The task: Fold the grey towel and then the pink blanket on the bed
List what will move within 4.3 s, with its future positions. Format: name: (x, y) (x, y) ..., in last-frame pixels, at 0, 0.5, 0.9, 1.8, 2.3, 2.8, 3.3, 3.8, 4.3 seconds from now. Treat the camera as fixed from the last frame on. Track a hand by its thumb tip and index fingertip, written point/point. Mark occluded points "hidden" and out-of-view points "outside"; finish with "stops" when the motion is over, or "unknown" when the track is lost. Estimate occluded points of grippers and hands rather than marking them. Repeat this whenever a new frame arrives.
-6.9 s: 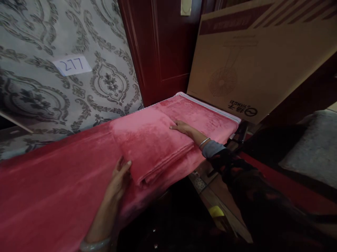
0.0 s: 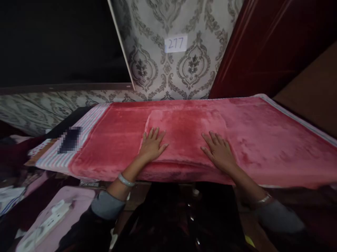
left hand: (167, 142)/(164, 130) (162, 143)/(160, 133) (174, 145)/(172, 133) (187, 162)/(186, 148) (165, 148)/(160, 135) (154, 142)/(149, 131) (142, 132)/(144, 136) unknown
right hand: (201, 145)/(202, 134) (212, 150)/(211, 139) (208, 145)/(204, 133) (195, 152)/(189, 142) (165, 127)/(162, 118) (161, 128)/(159, 119) (162, 127)/(159, 119) (168, 118)/(166, 111) (191, 120)/(192, 115)

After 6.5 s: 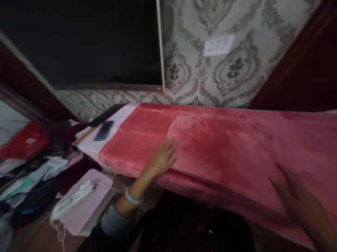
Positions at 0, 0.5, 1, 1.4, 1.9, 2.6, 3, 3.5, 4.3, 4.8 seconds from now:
left hand: (177, 156)/(179, 144) (177, 163)/(176, 145) (167, 162)/(175, 146) (165, 159)/(170, 148) (160, 156)/(168, 147) (197, 151)/(201, 134) (205, 140)/(206, 127) (196, 129)/(191, 120) (213, 127)/(212, 121) (195, 119)/(189, 116)
right hand: (273, 177)/(277, 165) (289, 191)/(297, 175) (279, 208)/(282, 183) (291, 211)/(286, 191) (300, 215)/(283, 188) (261, 158)/(255, 140) (218, 143)/(218, 130) (238, 138)/(242, 130) (222, 128)/(219, 121) (237, 126)/(237, 125)

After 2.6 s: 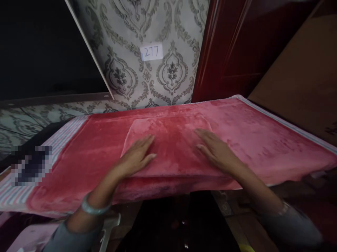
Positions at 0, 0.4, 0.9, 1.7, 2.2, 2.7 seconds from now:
left hand: (153, 154)/(154, 137) (162, 140)/(161, 128) (153, 132)/(147, 125) (167, 126)/(166, 121) (151, 123)/(146, 121) (153, 136)/(149, 126)
right hand: (196, 144)/(192, 130) (173, 139)/(171, 128) (186, 131)/(188, 123) (174, 125)/(171, 120) (184, 121)/(185, 120) (190, 137)/(189, 127)

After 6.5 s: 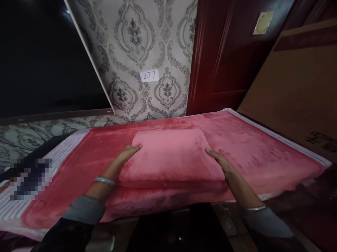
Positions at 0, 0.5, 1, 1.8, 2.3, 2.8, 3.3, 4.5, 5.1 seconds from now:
folded pink blanket: (171, 156) (167, 157) (165, 156) stops
left hand: (142, 146)/(139, 147) (132, 152)/(130, 152) (131, 166)/(129, 157) (170, 172)/(166, 155) (169, 172)/(168, 156) (199, 185)/(198, 167) (196, 189)/(201, 175) (160, 183)/(161, 166) (141, 177)/(142, 164)
right hand: (205, 150)/(200, 152) (203, 151)/(202, 148) (203, 161)/(202, 150) (173, 166)/(165, 155) (186, 139)/(184, 132) (155, 152)/(149, 143) (165, 141)/(161, 134) (156, 137)/(155, 133) (132, 158)/(127, 152)

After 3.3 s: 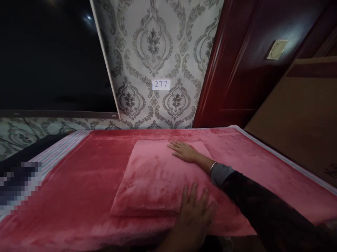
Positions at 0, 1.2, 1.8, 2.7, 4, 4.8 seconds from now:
left hand: (209, 221)/(216, 203) (164, 206)/(168, 185) (144, 197)/(146, 180) (143, 196)/(146, 180) (181, 147)/(180, 142) (207, 154)/(205, 146)
right hand: (171, 154)/(167, 146) (162, 148)/(160, 143) (135, 170)/(129, 162) (150, 165)/(147, 153) (181, 205)/(173, 184) (191, 194)/(187, 174)

